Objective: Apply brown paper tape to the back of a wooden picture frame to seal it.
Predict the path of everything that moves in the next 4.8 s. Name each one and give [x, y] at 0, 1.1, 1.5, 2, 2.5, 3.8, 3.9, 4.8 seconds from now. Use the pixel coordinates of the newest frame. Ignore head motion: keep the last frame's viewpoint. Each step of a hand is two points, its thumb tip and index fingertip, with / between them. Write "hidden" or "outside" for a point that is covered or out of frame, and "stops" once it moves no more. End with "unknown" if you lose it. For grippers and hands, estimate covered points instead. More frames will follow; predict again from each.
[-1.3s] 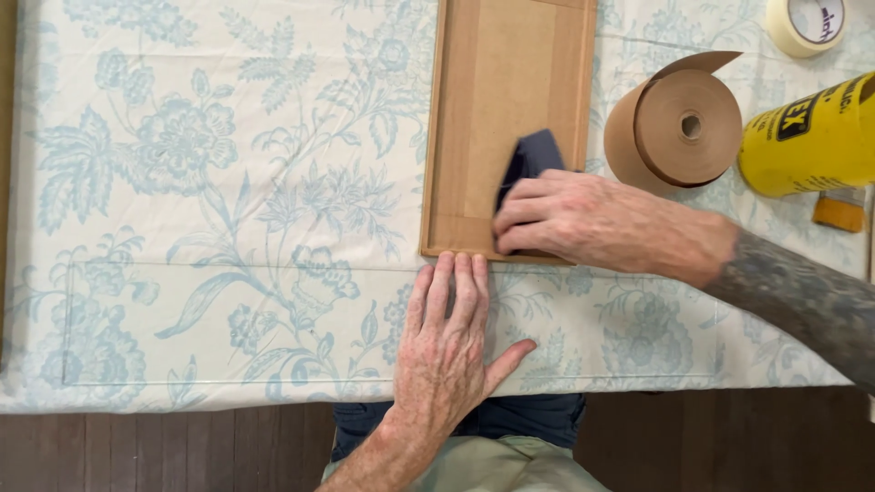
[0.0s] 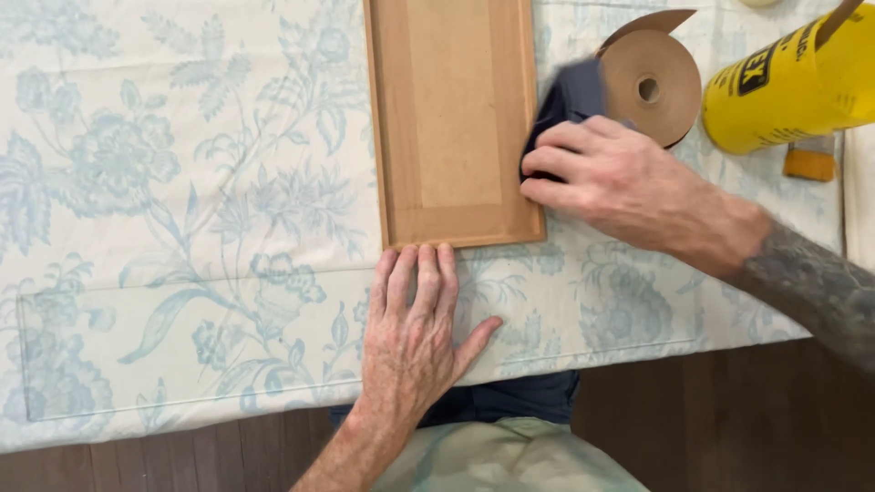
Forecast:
dark blue cloth: [567, 109] [527, 242] [437, 253] [397, 259] [362, 225] [326, 192] [316, 194] [358, 172]
left hand: [502, 320]/[444, 252] [389, 267]/[396, 207] [363, 277]/[376, 196] [363, 278]/[374, 199] [376, 258]/[377, 199] [371, 262]/[372, 204] [371, 260]/[371, 202] [382, 268]/[370, 201]
right hand: [550, 200]/[525, 190] [524, 252]/[507, 246] [419, 263]/[418, 266] [414, 262]/[395, 258] [377, 250]/[381, 250] [375, 246]/[383, 246] [369, 250]/[378, 249] [393, 225]/[388, 229]

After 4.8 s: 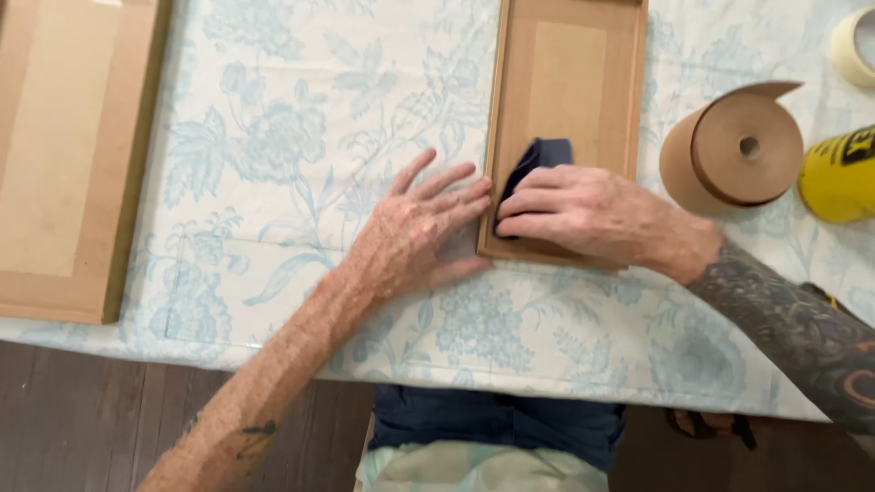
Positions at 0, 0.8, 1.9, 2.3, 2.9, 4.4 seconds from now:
small wooden picture frame: [566, 122] [566, 122] [510, 72] [484, 64] [472, 60] [485, 98]
dark blue cloth: [533, 167] [700, 135] [736, 219] [728, 232] stops
left hand: [488, 264]/[491, 204] [496, 261]/[496, 203] [398, 174]/[417, 154] [387, 166]/[366, 118] [370, 7]/outside outside
right hand: [517, 224]/[508, 228] [685, 233]/[642, 215] [706, 244]/[702, 197] [605, 87]/[653, 15] [549, 128]/[593, 47] outside

